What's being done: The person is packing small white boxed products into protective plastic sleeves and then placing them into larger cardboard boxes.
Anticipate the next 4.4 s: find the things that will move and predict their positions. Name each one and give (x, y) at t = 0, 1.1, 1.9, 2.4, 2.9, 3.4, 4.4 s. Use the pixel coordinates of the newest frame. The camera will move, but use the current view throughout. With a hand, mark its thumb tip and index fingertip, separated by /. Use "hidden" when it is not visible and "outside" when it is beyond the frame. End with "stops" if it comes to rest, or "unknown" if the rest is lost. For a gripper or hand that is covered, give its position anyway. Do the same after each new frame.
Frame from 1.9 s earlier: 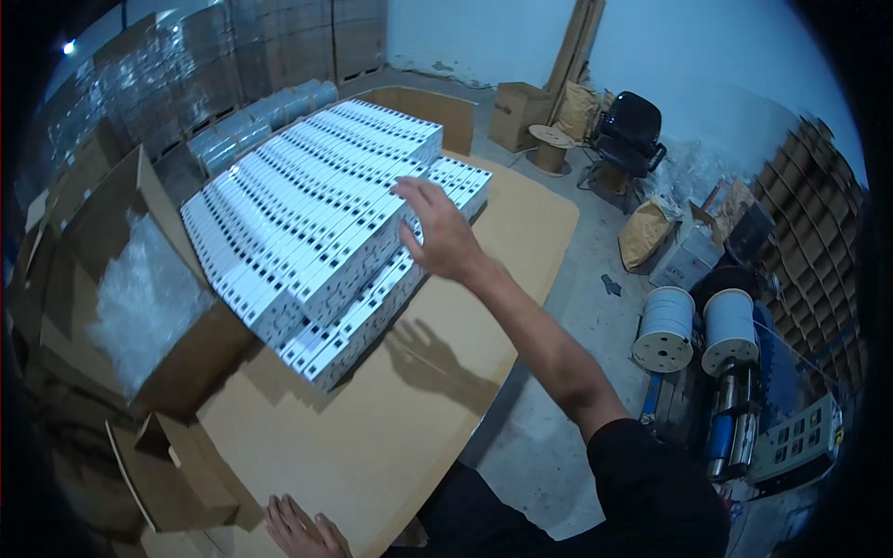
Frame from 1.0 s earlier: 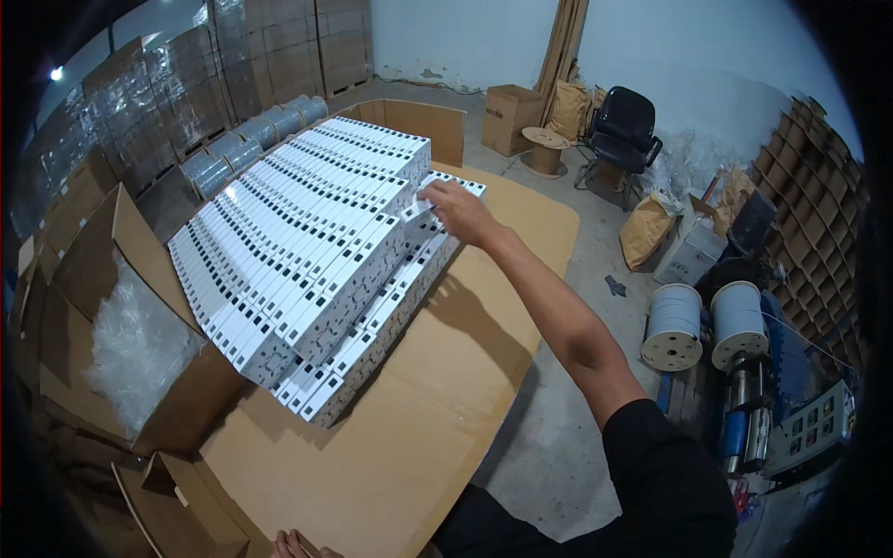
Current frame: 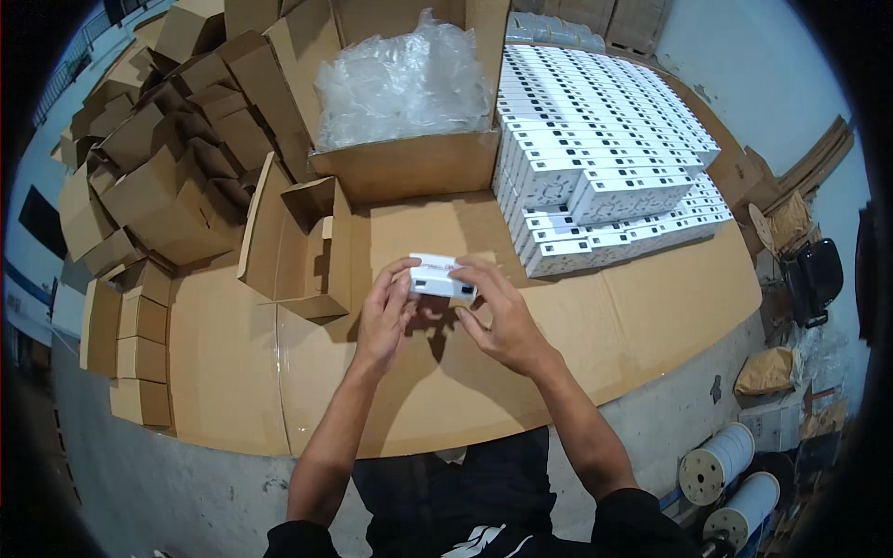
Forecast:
clear plastic sleeve: hidden hidden hidden (419, 29) outside (435, 343) (447, 352)
left hand: (404, 277)/(419, 263) (431, 294)/(415, 262) (429, 22)/(422, 17) (423, 21)/(417, 20) outside (395, 335)/(397, 324) (408, 339)/(420, 346)
right hand: (466, 308)/(456, 283) (469, 293)/(476, 265) (479, 314)/(486, 284) (476, 316)/(485, 281) (476, 312)/(484, 282) (486, 330)/(472, 322) (487, 318)/(475, 336)

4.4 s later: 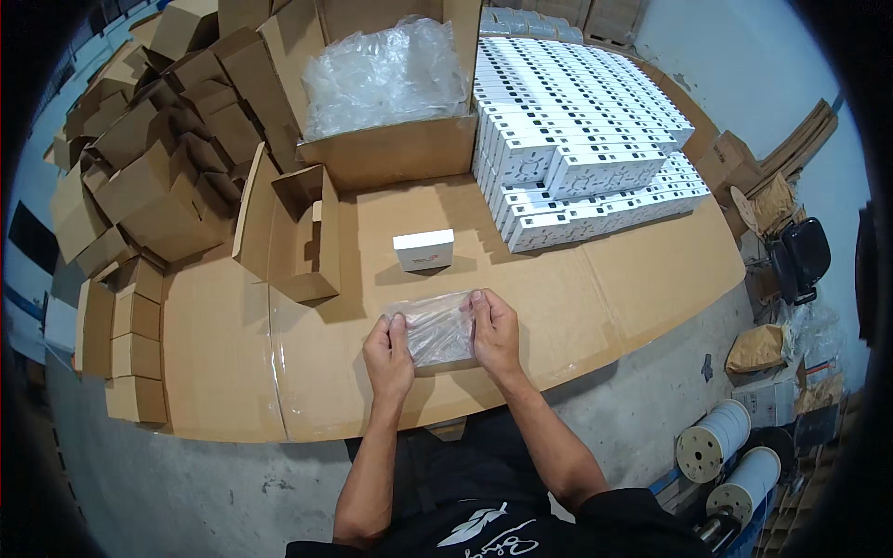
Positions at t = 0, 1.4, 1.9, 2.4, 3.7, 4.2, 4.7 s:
clear plastic sleeve: (437, 329) (442, 359) (433, 341) (436, 339) (432, 337) (421, 331) (424, 321)
left hand: (398, 318)/(409, 325) (431, 321)/(427, 325) (417, 308)/(411, 308) (421, 357)/(391, 314) (424, 356)/(410, 332) (421, 354)/(407, 329) (420, 344)/(408, 321)
right hand: (473, 294)/(463, 312) (449, 341)/(448, 340) (457, 324)/(465, 322) (465, 324)/(459, 314) (452, 323)/(435, 318) (455, 305)/(435, 274) (454, 259)/(449, 234)

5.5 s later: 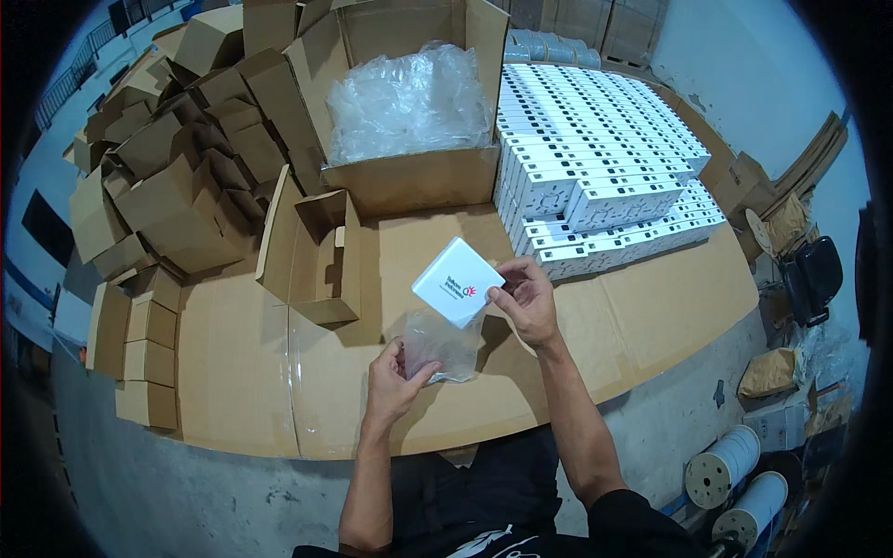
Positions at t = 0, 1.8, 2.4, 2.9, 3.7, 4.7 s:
small white square box with red logo: (458, 283) (436, 311) (442, 308) (446, 321) (451, 317) (423, 255)
clear plastic sleeve: (442, 347) (438, 318) (439, 308) (446, 321) (451, 319) (417, 254)
left hand: (438, 364)/(423, 344) (391, 300)/(409, 286) (424, 304)/(420, 286) (429, 305)/(426, 306) (426, 304)/(422, 287) (427, 366)/(399, 325)
right hand: (490, 290)/(498, 271) (470, 294)/(470, 295) (474, 295)/(472, 287) (464, 307)/(472, 310) (463, 314)/(457, 297) (456, 258)/(451, 246)

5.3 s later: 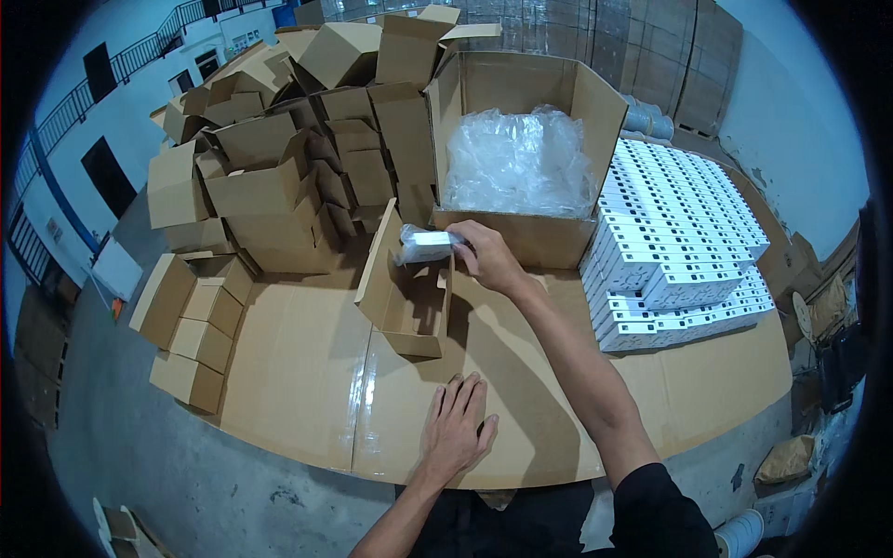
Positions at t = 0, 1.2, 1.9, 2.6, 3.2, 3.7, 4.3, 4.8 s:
small white square box with red logo: hidden hidden hidden hidden (742, 254) (755, 279) (650, 317) (522, 318)
left hand: (493, 419)/(479, 384) (494, 419)/(481, 384) (488, 419)/(479, 385) (484, 415)/(474, 384) (481, 413)/(473, 381) (479, 414)/(471, 384) (508, 381)/(506, 356) (485, 319)/(497, 316)
right hand: (457, 244)/(450, 229) (446, 246)/(442, 245) (511, 260)/(503, 215) (744, 267)/(745, 239) (737, 273)/(738, 256) (761, 287)/(760, 268) (656, 324)/(657, 302) (539, 337)/(535, 319)

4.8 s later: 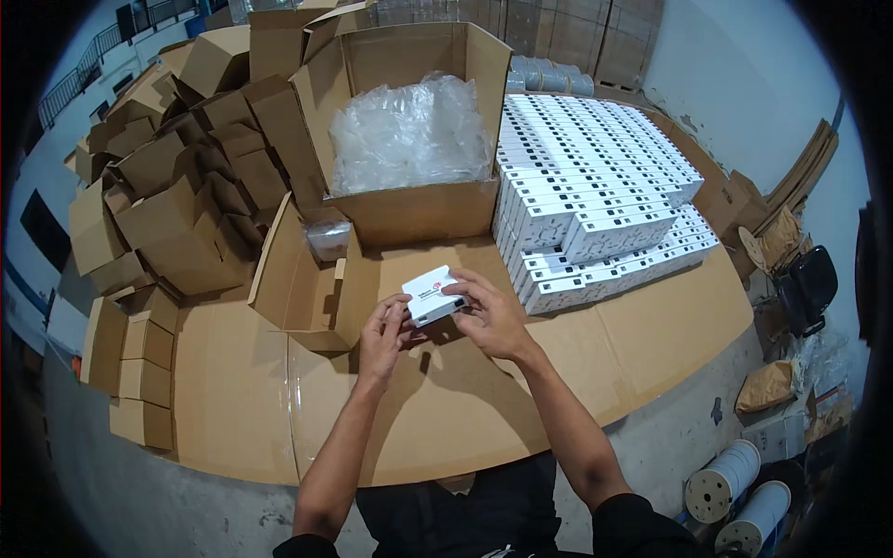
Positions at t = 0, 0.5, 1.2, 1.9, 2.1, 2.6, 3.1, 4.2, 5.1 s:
clear plastic sleeve: hidden hidden hidden hidden hidden (460, 114) (443, 222) (442, 371) (456, 388)
left hand: (397, 303)/(411, 298) (416, 310)/(410, 286) (424, 318)/(414, 294) (431, 185)/(421, 171) (456, 120)/(441, 109) (462, 114)/(462, 112) (426, 189)/(427, 189) (420, 353)/(425, 355) (449, 369)/(427, 338)
right hand: (457, 312)/(449, 294) (461, 305)/(467, 278) (465, 316)/(467, 285) (478, 337)/(481, 303) (475, 337)/(478, 303) (469, 338)/(476, 305) (481, 330)/(482, 305) (458, 366)/(467, 370) (467, 350)/(468, 358)

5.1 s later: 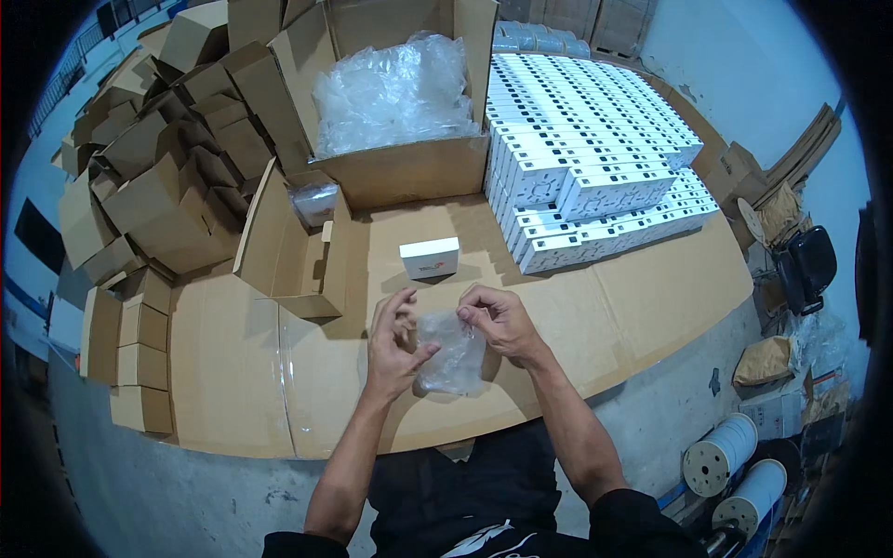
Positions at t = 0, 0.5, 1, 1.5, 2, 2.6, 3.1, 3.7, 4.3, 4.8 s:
small white square box with red logo: (430, 258) (430, 258) (430, 258) (430, 258) (430, 258) (430, 258) (430, 258) (428, 258) (447, 225) (441, 255)
clear plastic sleeve: (449, 352) (443, 355) (435, 335) (438, 337) (426, 325) (430, 323) (426, 321) (417, 310) (423, 311) (423, 316)
left hand: (441, 332)/(418, 300) (428, 332)/(419, 322) (446, 371)/(431, 337) (447, 377)/(432, 341) (440, 360)/(422, 335) (430, 341)/(419, 327) (428, 340)/(419, 322) (432, 348)/(415, 318) stops
right hand: (459, 312)/(460, 319) (457, 324)/(461, 326) (466, 300)/(463, 310) (457, 301)/(427, 297) (452, 318)/(450, 305) (453, 337)/(452, 321) (451, 336)/(450, 308) (465, 262)/(455, 234) (477, 246)/(486, 239) (477, 252)/(483, 246)

